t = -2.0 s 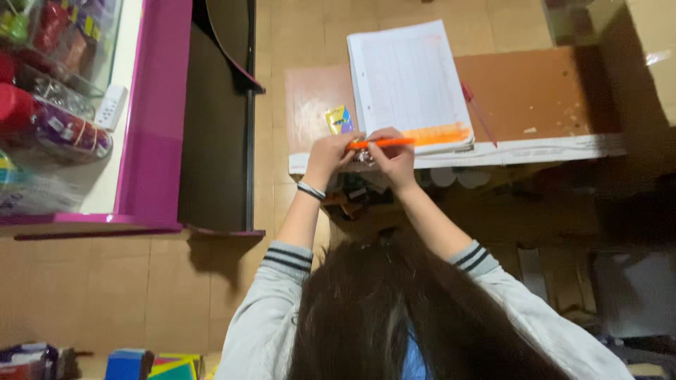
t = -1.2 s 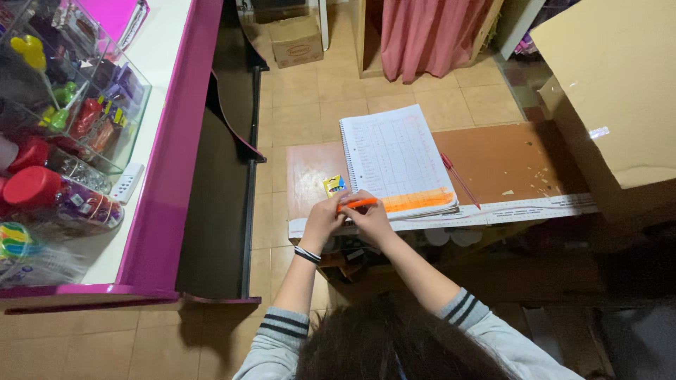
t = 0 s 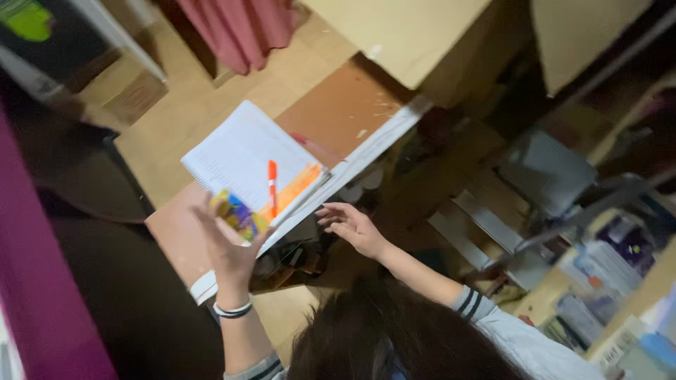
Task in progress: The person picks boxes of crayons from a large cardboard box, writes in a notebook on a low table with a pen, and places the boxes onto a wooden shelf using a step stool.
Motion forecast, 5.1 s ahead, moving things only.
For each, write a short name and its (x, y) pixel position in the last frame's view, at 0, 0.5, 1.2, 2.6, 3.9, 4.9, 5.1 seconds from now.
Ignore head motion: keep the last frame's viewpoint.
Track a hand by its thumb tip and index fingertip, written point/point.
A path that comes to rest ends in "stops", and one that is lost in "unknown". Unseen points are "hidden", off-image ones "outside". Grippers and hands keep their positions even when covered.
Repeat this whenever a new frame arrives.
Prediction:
yellow and blue crayon boxes: (239, 215) (542, 163) (666, 61) (471, 206) (470, 225) outside outside
gray metal step stool: (546, 176) (546, 176) (546, 178) (444, 268) (456, 273) outside outside
left hand: (275, 231)/(204, 200) (541, 166)/(548, 162) (654, 73)/(649, 73) (469, 210)/(480, 201) (462, 227)/(475, 222) outside outside
right hand: (332, 225)/(325, 205) (536, 173)/(531, 169) outside (544, 288)/(570, 291) (528, 314)/(540, 310) outside outside

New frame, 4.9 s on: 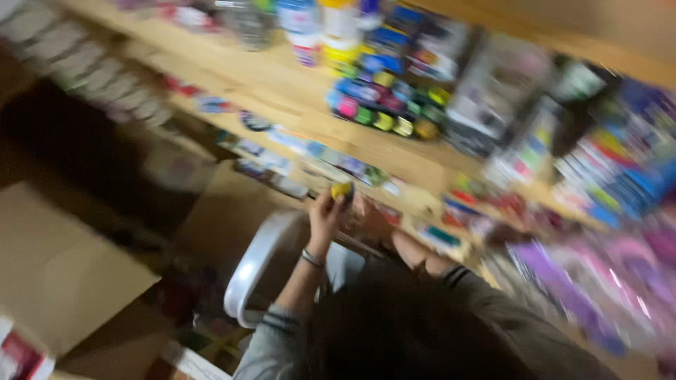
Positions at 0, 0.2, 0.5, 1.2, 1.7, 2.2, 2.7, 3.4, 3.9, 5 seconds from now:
yellow and blue crayon boxes: (341, 193) (379, 183) (429, 179) (442, 168) hidden hidden hidden (452, 158) (443, 160) (444, 165)
left hand: (341, 197)/(335, 202) (382, 186)/(372, 174) (418, 183)/(417, 174) (438, 182)/(443, 160) (420, 149)/(420, 138) (428, 153)/(423, 142) (429, 151)/(424, 141) (444, 182)/(462, 167) (444, 181)/(458, 165) (457, 202)/(459, 178)
right hand: (337, 219)/(346, 194) (387, 210)/(398, 183) (435, 195)/(444, 189) (448, 179)/(452, 184) (440, 152)/(438, 146) (477, 125)/(476, 119) (465, 139)/(466, 136) (464, 188)/(474, 169) (457, 194)/(471, 174) (457, 209)/(480, 196)

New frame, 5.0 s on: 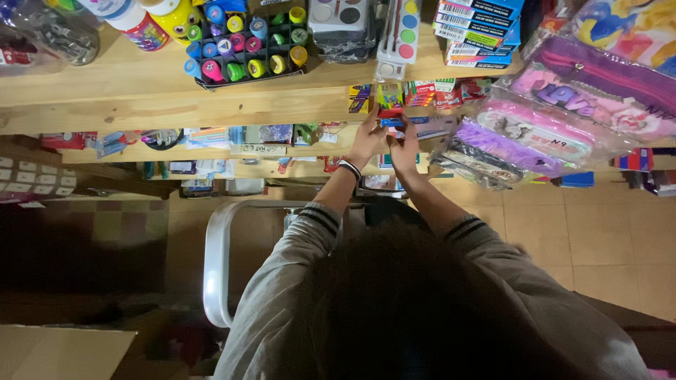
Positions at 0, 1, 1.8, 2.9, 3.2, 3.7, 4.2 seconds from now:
left hand: (387, 126)/(379, 101) (360, 89)/(358, 85) (326, 75)/(328, 76) (365, 125)/(361, 100) (368, 122)/(363, 97) (380, 117)/(378, 90) (379, 122)/(372, 95)
right hand: (389, 132)/(403, 110) (414, 129)/(428, 110) (401, 132)/(408, 115) (391, 124)/(396, 106) (390, 124)/(397, 105) (390, 121)/(401, 100) (394, 119)/(402, 96)

